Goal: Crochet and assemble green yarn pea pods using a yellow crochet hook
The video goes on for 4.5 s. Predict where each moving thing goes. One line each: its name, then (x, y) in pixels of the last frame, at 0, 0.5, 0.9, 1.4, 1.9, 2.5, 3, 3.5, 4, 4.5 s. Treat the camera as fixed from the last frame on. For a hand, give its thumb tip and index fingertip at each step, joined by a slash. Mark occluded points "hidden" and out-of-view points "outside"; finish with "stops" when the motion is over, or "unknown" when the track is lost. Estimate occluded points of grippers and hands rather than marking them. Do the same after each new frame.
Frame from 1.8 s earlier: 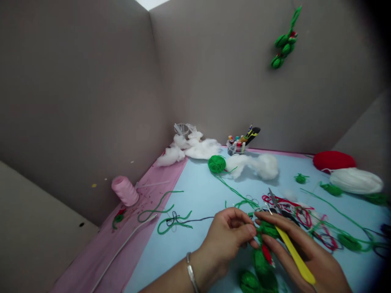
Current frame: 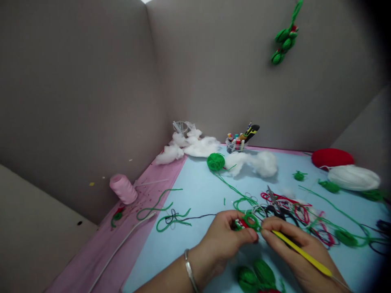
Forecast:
yellow crochet hook: (307, 256) (310, 257) (297, 258) (299, 252) (290, 256) (290, 261) (283, 259) (296, 260) (294, 255) (290, 262)
green crocheted pea pod with red trim: (246, 223) (251, 228) (245, 238) (245, 223) (243, 216) (246, 217) (252, 244) (252, 248) (250, 239) (252, 249)
left hand: (270, 237)/(255, 227) (269, 238)/(254, 237) (254, 222)/(247, 227) (257, 230)/(243, 218) (253, 233)/(232, 213) (251, 237)/(235, 207) (247, 244)/(245, 212) (261, 243)/(247, 215) (264, 235)/(246, 216) (264, 237)/(248, 218)
right hand: (263, 230)/(263, 236) (263, 233)/(264, 239) (259, 234)/(261, 239) (260, 227)/(262, 226) (258, 229)/(257, 231) (262, 231)/(257, 224) (251, 240)/(244, 233) (255, 235)/(257, 240) (259, 230)/(255, 225) (261, 234)/(254, 232)

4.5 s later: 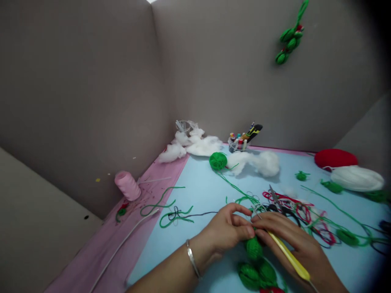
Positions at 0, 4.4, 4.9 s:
green crocheted pea pod with red trim: (254, 244) (262, 233) (258, 234)
left hand: (267, 233)/(251, 215) (267, 226)/(241, 214) (264, 224)/(242, 214)

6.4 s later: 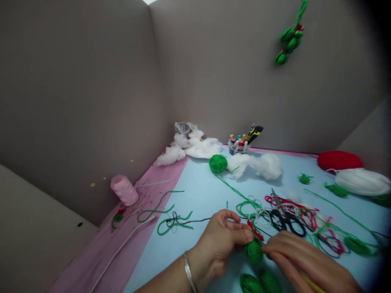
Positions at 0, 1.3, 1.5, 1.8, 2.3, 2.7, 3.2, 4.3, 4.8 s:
yellow crochet hook: (301, 273) (326, 263) (300, 267) (299, 270) (295, 267) (296, 277) (299, 278) (317, 258) (317, 263)
green crocheted pea pod with red trim: (254, 244) (261, 251) (261, 253) (269, 264) (253, 241) (253, 244) (258, 253) (263, 252) (264, 252)
left hand: (262, 238)/(238, 221) (268, 247)/(250, 235) (269, 248)/(246, 233) (276, 258)/(256, 239) (267, 240)/(244, 225) (266, 255)/(246, 222) (253, 248)/(250, 218) (261, 237)/(271, 238) (255, 234)/(266, 224)
right hand: (284, 254)/(273, 250) (287, 241)/(276, 220) (276, 246)/(269, 238) (273, 246)/(268, 246) (272, 246)/(268, 247) (269, 255)/(261, 254) (265, 247)/(259, 242) (268, 241)/(268, 236) (266, 240)/(265, 232)

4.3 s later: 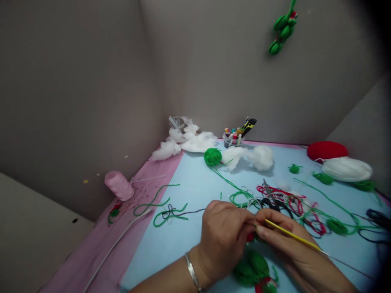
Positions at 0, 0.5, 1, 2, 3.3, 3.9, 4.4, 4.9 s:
yellow crochet hook: (299, 238) (299, 242) (278, 263) (276, 257) (271, 256) (269, 261) (269, 265) (280, 257)
green crocheted pea pod with red trim: (251, 236) (252, 237) (241, 220) (245, 222) (241, 209) stops
left hand: (250, 223)/(259, 224) (245, 221)/(255, 211) (237, 210)/(225, 203) (246, 213)/(225, 205) (241, 209)/(224, 205) (238, 213)/(225, 206) (242, 213)/(226, 206) (247, 213)/(229, 208)
right hand: (257, 226)/(257, 222) (255, 226)/(254, 219) (255, 246)/(242, 233) (257, 239)/(255, 240) (252, 242)/(246, 230) (252, 243)/(243, 235) (251, 244)/(240, 235) (253, 236)/(248, 231)

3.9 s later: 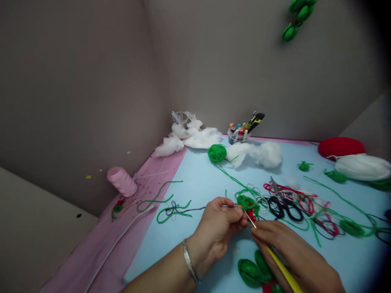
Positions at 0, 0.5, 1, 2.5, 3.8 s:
yellow crochet hook: (279, 263) (278, 266) (293, 260) (323, 258) (330, 253)
green crocheted pea pod with red trim: (249, 208) (248, 207) (251, 206) (258, 211) (263, 211)
left hand: (246, 212)/(231, 204) (250, 212)/(232, 205) (257, 213)/(235, 206) (264, 225)/(250, 217) (250, 215)/(252, 221)
right hand: (260, 243)/(250, 235) (258, 244)/(247, 234) (262, 236)/(257, 231) (273, 238)/(264, 229) (285, 241)/(282, 235)

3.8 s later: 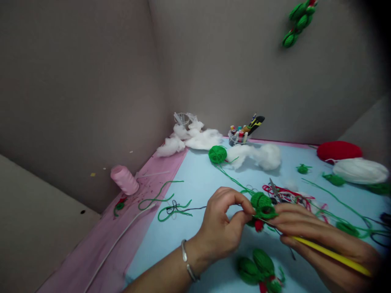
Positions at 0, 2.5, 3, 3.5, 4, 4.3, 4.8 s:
yellow crochet hook: (324, 250) hidden hidden hidden hidden (297, 255) (305, 253)
green crocheted pea pod with red trim: (261, 210) (256, 241) (255, 240) (256, 241) (256, 236) stops
left hand: (249, 214)/(251, 219) (282, 259)/(258, 231) (280, 256)/(256, 229) (281, 257)/(257, 228) (273, 236)/(252, 220) (274, 235)/(253, 220) (258, 226)/(244, 213)

